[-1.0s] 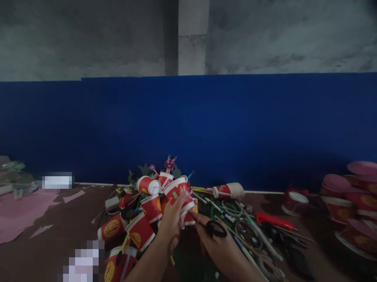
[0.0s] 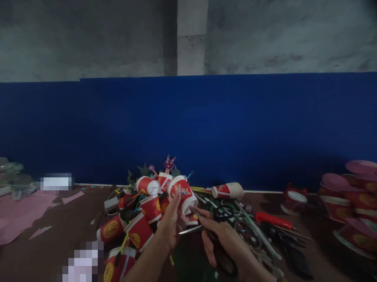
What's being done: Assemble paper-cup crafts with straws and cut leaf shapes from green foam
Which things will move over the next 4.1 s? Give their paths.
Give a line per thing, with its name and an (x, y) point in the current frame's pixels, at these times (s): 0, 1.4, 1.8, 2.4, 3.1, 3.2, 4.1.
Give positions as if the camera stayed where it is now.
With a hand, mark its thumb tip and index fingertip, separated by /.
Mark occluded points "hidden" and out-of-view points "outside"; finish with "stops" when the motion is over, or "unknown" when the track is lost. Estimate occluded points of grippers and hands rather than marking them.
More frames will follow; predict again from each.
red paper cup with holes: (183, 195) (179, 196) (175, 195) (199, 234) (194, 252) (193, 252) (197, 252)
black-handled scissors: (209, 233) (207, 237) (211, 246) (218, 258) hidden hidden hidden
left hand: (182, 189)/(189, 193) (186, 194)/(188, 192) (183, 191)/(183, 186) (204, 248)/(190, 218) (202, 270)/(185, 230) (202, 269)/(185, 231) (197, 264)/(186, 235)
right hand: (199, 214)/(189, 211) (196, 232)/(189, 213) unknown

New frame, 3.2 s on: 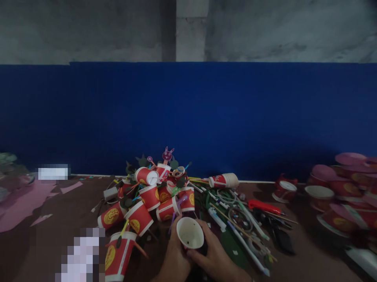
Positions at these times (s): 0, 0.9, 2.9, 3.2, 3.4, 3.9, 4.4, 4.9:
yellow straws: (199, 179) (199, 179) (191, 176) (195, 172) (199, 167) (217, 181) (199, 205) (209, 180)
pale pink straw: hidden hidden hidden hidden (193, 165) (209, 162) (186, 198) (194, 189)
right hand: (191, 252)/(190, 223) (205, 187)/(203, 188) (197, 182)/(197, 178) unknown

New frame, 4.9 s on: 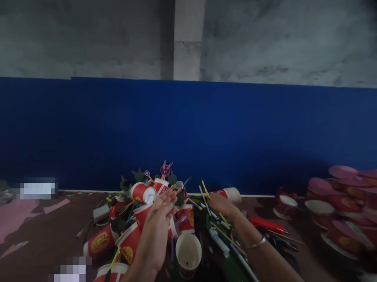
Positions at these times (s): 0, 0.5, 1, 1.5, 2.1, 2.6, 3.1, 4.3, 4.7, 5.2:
yellow straws: (210, 200) (215, 186) (201, 186) (223, 198) (235, 202) (215, 222) (215, 232) (195, 236) (197, 239) (201, 239)
red straw: hidden hidden hidden (202, 204) (202, 183) (208, 198) stops
left hand: (171, 199)/(171, 190) (168, 198)/(168, 189) (167, 199)/(168, 189) (188, 207)/(187, 195) (203, 192)/(202, 185) (194, 210)/(197, 206) (196, 230)/(207, 215) (198, 213)/(202, 230) (203, 214)/(208, 225) (206, 218)/(211, 232)

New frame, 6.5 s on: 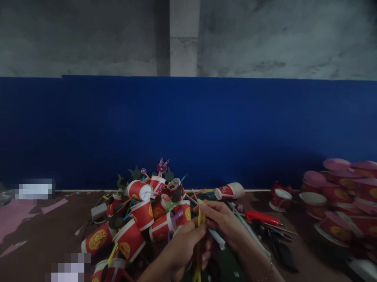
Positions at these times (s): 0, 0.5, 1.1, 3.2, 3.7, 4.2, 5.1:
yellow straws: (200, 237) (193, 235) (191, 237) (163, 217) (166, 219) (170, 221) (173, 219)
left hand: (208, 219)/(210, 227) (203, 214)/(204, 225) (205, 214)/(204, 226) (173, 194)/(172, 201) (177, 196)/(176, 204) (181, 197)/(180, 206) (192, 209)/(189, 199)
right hand: (198, 205)/(194, 213) (200, 205)/(192, 200) (200, 206)/(191, 201) unknown

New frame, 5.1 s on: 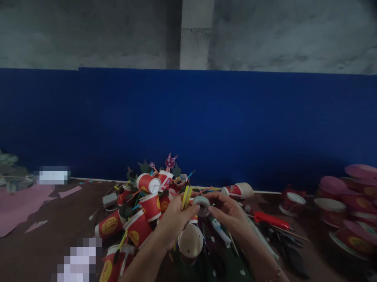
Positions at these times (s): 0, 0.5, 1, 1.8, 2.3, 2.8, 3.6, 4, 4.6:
yellow straws: (182, 213) (183, 221) (185, 225) (186, 223) (184, 223) (184, 226) (185, 224) stops
roll of clear tape: (201, 206) (206, 206) (209, 209) (205, 205) (205, 207) (206, 214) stops
left hand: (202, 205)/(198, 195) (201, 209)/(201, 205) (204, 210)/(200, 209) (204, 207)/(199, 210) (203, 206)/(196, 210) (205, 212)/(200, 213) (202, 210)/(198, 210) (205, 213)/(200, 214) (204, 215)/(201, 213)
right hand: (207, 206)/(204, 197) (211, 208)/(206, 199) (213, 211)/(207, 201) (207, 206)/(201, 198) (212, 211)/(203, 196) (212, 215)/(203, 206) (209, 216)/(206, 204) (211, 217)/(203, 211) (212, 216)/(205, 211)

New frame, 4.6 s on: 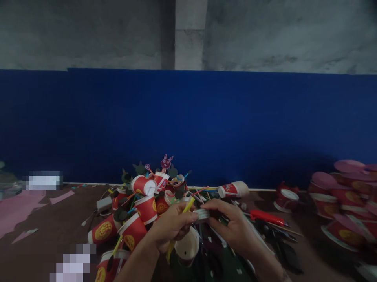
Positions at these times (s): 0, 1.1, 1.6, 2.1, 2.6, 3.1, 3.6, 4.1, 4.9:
left hand: (200, 215)/(197, 214) (195, 220)/(194, 213) (195, 216)/(193, 210) (201, 216)/(195, 214) (198, 217)/(195, 214) (192, 219)/(192, 210) (193, 217)/(192, 210) (195, 219)/(190, 214) (193, 214)/(191, 211)

